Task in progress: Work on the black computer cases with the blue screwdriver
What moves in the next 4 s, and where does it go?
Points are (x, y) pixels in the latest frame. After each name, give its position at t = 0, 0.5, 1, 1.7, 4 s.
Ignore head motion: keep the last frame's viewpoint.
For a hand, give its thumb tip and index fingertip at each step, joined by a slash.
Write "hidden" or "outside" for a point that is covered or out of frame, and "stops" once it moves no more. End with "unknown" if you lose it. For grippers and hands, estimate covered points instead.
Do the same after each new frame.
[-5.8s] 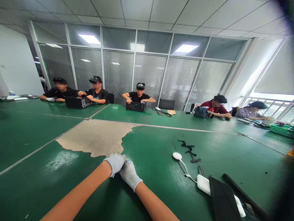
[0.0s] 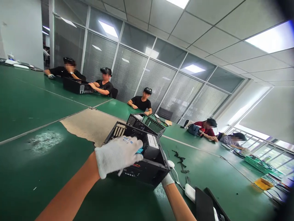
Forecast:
black computer case with perforated panel: (147, 125) (161, 126) (154, 124) (157, 132) (134, 143)
black computer case with solid sides: (137, 157) (128, 108) stops
blue screwdriver: (139, 151) (139, 157) (134, 142) (145, 160) (124, 130)
left hand: (138, 154)/(138, 149) (136, 162)/(145, 156) (135, 146)/(138, 143) (123, 121)/(117, 119) (124, 133)/(127, 132)

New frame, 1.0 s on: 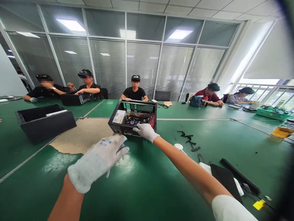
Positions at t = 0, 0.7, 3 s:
black computer case with perforated panel: (134, 120) (119, 140) (78, 176)
blue screwdriver: (121, 147) (145, 159) (114, 134)
left hand: (122, 153)/(127, 145) (107, 126)/(102, 125) (112, 138)/(117, 135)
right hand: (133, 129)/(137, 128) (138, 163)/(143, 161) (109, 134)/(114, 138)

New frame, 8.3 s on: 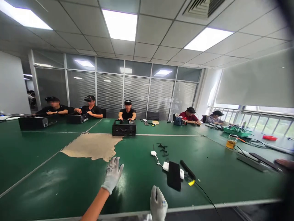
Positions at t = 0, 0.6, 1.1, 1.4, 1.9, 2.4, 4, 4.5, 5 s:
black computer case with perforated panel: (124, 128) (124, 128) (124, 128) (124, 128) (124, 128) (124, 128) (125, 128) (124, 148) (124, 153)
blue screwdriver: hidden hidden hidden hidden hidden hidden (125, 126) (131, 159) (119, 144)
right hand: (155, 194)/(151, 189) (154, 192)/(151, 184) (152, 192)/(150, 189) (151, 194)/(150, 187) (152, 192)/(150, 184) (151, 191)/(149, 184) (123, 130)/(126, 127) (126, 148)/(125, 146) (129, 152)/(131, 152)

